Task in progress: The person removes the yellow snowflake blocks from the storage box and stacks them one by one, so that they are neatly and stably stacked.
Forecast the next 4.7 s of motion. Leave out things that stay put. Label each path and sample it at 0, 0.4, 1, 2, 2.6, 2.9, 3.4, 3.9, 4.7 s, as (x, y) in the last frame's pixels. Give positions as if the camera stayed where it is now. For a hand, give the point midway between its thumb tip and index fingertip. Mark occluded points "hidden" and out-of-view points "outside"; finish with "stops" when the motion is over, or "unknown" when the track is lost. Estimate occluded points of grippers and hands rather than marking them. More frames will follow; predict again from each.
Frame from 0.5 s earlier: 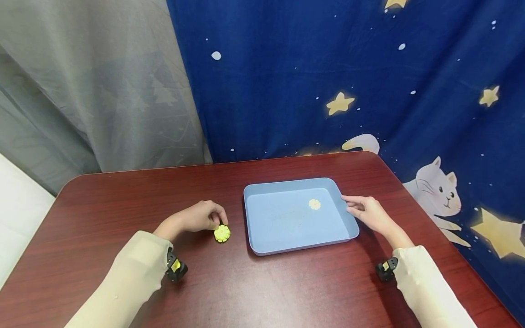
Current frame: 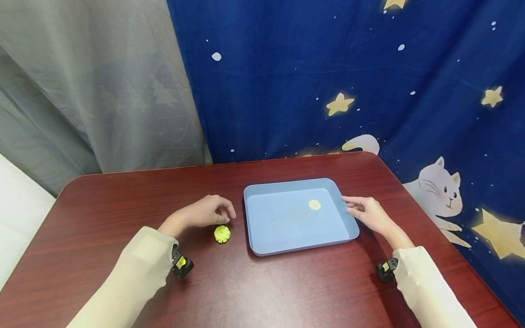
left hand: (224, 220) (240, 214) (266, 209) (301, 207) (305, 203) (309, 204) (310, 206) (308, 208) (304, 203)

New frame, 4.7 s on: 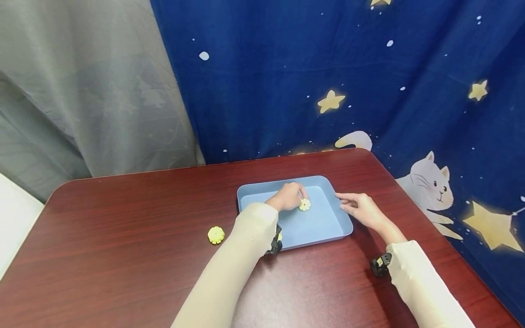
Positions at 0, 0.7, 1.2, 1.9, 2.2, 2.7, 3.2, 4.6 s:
yellow snowflake block: (304, 204) (298, 201) (286, 198) (261, 199) (253, 207) (229, 214) (213, 227) hidden
left hand: (298, 201) (292, 197) (281, 195) (256, 195) (247, 202) (223, 211) (207, 222) unknown

